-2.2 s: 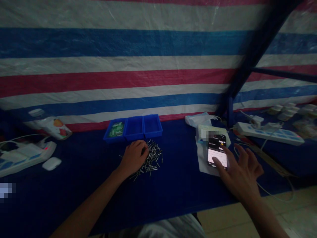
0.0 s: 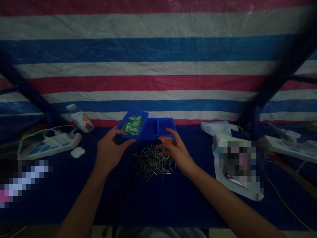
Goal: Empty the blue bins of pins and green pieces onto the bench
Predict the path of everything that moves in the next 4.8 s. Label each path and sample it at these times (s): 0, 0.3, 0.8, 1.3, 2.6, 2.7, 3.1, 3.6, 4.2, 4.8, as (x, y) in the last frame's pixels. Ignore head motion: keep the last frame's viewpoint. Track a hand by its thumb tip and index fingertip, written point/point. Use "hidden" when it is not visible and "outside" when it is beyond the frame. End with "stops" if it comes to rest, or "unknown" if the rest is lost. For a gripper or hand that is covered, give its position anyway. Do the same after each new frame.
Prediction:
blue plastic bin: (132, 126) (176, 141) (191, 143) hidden (189, 131) (184, 132) (160, 135) (123, 125) (132, 130) (131, 130)
bunch of green pieces: (133, 125) (176, 141) (188, 143) hidden (158, 153) stops
left hand: (133, 138)/(125, 135) (170, 159)/(164, 145) (145, 184)/(146, 150) (154, 183)/(151, 146) (154, 180)/(152, 146) (153, 177)/(150, 145) (156, 160)/(150, 142) (127, 134)/(119, 136) (132, 139)/(128, 138) (133, 139)/(131, 134)
right hand: (162, 139)/(164, 129) (189, 139)/(186, 133) (193, 142)/(208, 134) unknown

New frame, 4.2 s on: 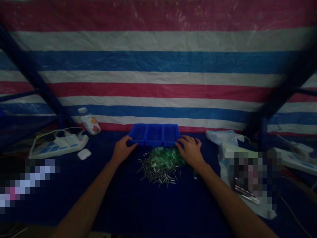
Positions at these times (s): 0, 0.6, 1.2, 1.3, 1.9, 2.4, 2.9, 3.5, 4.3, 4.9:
left hand: (137, 143)/(133, 141) (138, 143)/(136, 138) (141, 147)/(144, 141) (141, 147)/(144, 142) (142, 147)/(144, 142) (152, 160)/(155, 149) (155, 169)/(159, 150) (152, 167)/(155, 147) (152, 162)/(153, 147) (149, 155)/(150, 148)
right hand: (177, 142)/(176, 142) (177, 143)/(176, 142) (178, 143)/(176, 141) (177, 144)/(176, 142) (179, 143)/(177, 138) (181, 150)/(182, 150) (172, 152)/(173, 152) (187, 164)/(189, 155) (178, 161)/(182, 157) (168, 176)/(171, 178)

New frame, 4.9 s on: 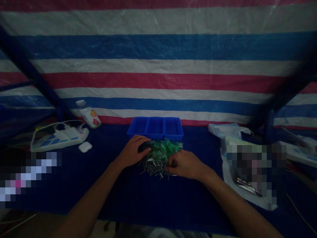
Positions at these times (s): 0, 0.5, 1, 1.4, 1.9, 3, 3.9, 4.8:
single metal pin: hidden (174, 157) (163, 149) (160, 149) (160, 147) (160, 148) (174, 132) hidden
left hand: (150, 148)/(152, 141) (153, 152)/(156, 144) (157, 151)/(160, 151) (156, 149)/(156, 150) (154, 148)/(156, 149) (152, 148)/(154, 150) (149, 145)/(152, 146) (151, 162)/(147, 162)
right hand: (169, 168)/(172, 171) (177, 159)/(175, 161) (166, 146)/(167, 150) (164, 149)/(163, 151) (166, 147)/(164, 148) (166, 146)/(165, 147) (181, 131)/(180, 137) (167, 168)/(168, 168)

